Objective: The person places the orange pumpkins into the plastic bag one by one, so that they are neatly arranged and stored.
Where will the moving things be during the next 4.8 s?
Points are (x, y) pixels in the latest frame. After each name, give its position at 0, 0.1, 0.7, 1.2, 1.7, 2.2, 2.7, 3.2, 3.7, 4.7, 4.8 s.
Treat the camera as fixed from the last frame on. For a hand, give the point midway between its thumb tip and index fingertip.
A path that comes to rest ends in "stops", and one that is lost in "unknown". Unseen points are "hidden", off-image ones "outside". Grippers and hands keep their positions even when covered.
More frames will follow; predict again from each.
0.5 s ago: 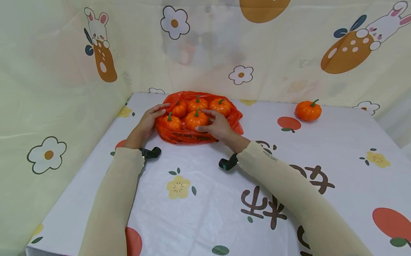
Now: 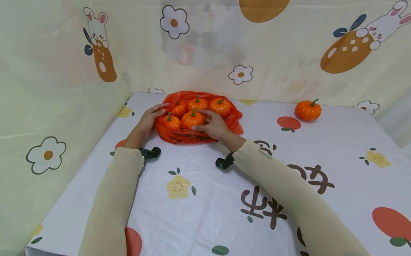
right hand: (203, 119) (202, 119) (200, 118) (200, 117) (206, 115) (228, 110) (254, 98) (295, 95) (321, 103) (318, 106) (318, 106)

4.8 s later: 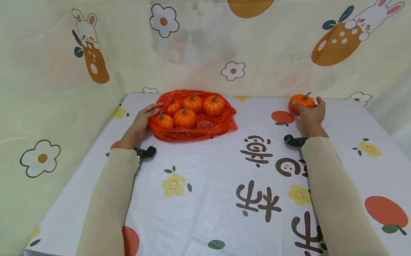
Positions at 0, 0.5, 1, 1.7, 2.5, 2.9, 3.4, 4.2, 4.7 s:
small orange pumpkin: (301, 104) hidden hidden (304, 104) (303, 102) (301, 101) (297, 101) (286, 101) (281, 101)

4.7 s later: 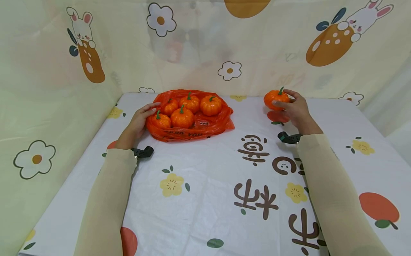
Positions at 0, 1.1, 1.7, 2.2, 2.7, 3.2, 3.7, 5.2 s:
small orange pumpkin: (277, 100) (265, 100) (258, 101) (253, 103) (251, 104) (247, 106) (239, 107) (211, 112)
right hand: (282, 96) (272, 97) (264, 98) (260, 99) (257, 101) (254, 102) (246, 104) (219, 110)

